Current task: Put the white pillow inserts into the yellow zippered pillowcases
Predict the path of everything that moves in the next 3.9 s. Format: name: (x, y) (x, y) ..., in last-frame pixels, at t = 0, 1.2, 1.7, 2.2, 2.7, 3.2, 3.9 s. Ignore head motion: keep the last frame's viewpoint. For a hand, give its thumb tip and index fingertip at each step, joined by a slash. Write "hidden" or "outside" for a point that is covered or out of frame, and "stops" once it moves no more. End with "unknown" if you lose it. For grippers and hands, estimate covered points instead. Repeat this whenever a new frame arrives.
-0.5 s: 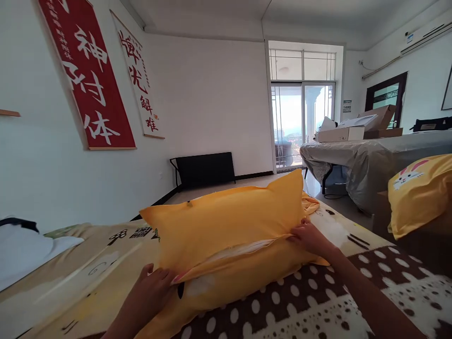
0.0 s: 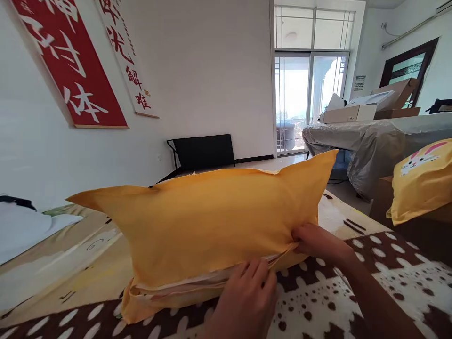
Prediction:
yellow zippered pillowcase with white insert: (215, 237) (210, 224) (212, 222) (219, 220) (221, 221) (218, 229) (219, 230)
left hand: (265, 286)/(270, 277) (277, 234)/(283, 238) (275, 232)/(281, 235) (298, 237)/(299, 243) (302, 237)/(305, 244) (300, 234)/(302, 240) (301, 237)/(305, 237)
right hand: (301, 249)/(299, 249) (300, 233)/(311, 238) (311, 232)/(315, 240) (311, 233)/(314, 241) (303, 231)/(309, 239) stops

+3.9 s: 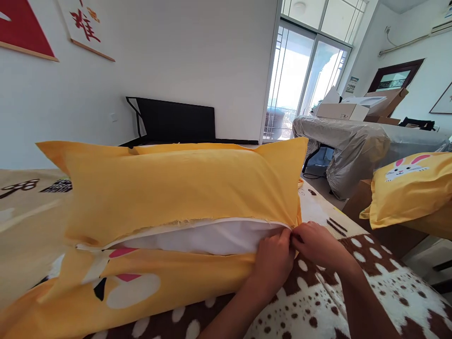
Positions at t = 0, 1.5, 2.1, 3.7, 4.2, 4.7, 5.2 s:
yellow zippered pillowcase with white insert: (180, 229) (186, 227) (185, 227) (187, 229) (189, 230) (191, 227) (190, 225)
left hand: (290, 244)/(293, 243) (277, 239)/(282, 242) (281, 240)/(282, 243) (278, 253)/(275, 259) (276, 252)/(275, 258) (271, 247)/(274, 249) (267, 235)/(270, 242)

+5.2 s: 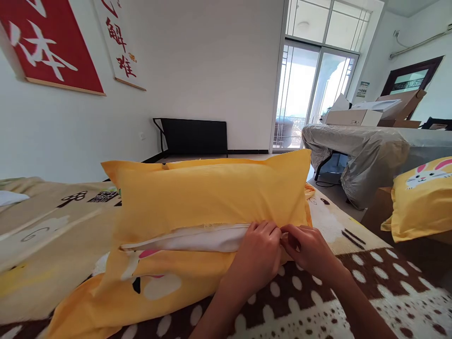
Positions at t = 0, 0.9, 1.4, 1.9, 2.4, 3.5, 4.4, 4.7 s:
yellow zippered pillowcase with white insert: (208, 230) (209, 232) (208, 233) (208, 233) (213, 230) (230, 229) (209, 238) (206, 239)
left hand: (277, 241)/(280, 248) (264, 232)/(262, 245) (265, 237)/(262, 251) (249, 234)/(248, 246) (247, 243)/(248, 247) (193, 253)/(192, 262) (157, 286)/(157, 298) (162, 283)/(169, 285)
right hand: (286, 239)/(282, 240) (276, 241)/(285, 245) (271, 247)/(283, 245) (272, 241)/(283, 245) (272, 239)/(283, 243) (273, 238)/(283, 243) (233, 252)/(229, 247) (175, 272)/(169, 280)

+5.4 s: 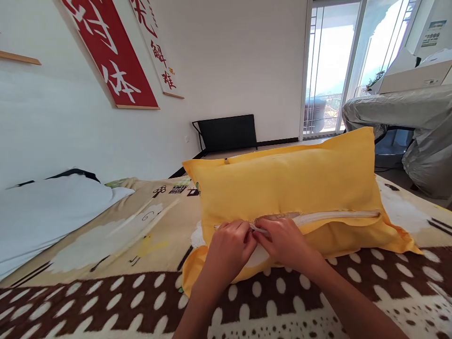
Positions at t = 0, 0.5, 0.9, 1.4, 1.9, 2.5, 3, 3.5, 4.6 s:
left hand: (247, 233)/(247, 243) (247, 229)/(247, 238) (244, 226)/(244, 235) (233, 224)/(234, 231) (220, 223)/(221, 229) (217, 227)/(217, 235) (209, 229)/(208, 237) (209, 229)/(211, 233) (215, 227)/(210, 232)

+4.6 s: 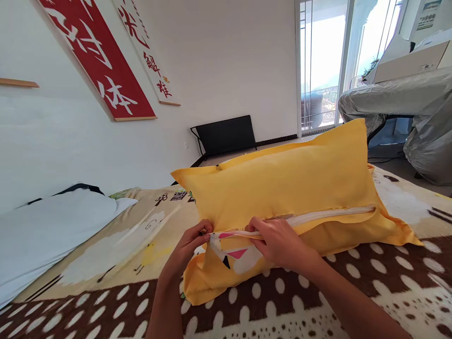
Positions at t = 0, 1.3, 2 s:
yellow zippered pillowcase with white insert: (284, 207) (276, 213) (275, 212)
left hand: (210, 233)/(206, 238) (227, 233)/(205, 243) (227, 230)/(215, 244)
right hand: (253, 238)/(251, 234) (302, 189)/(301, 192) (352, 190)/(351, 193)

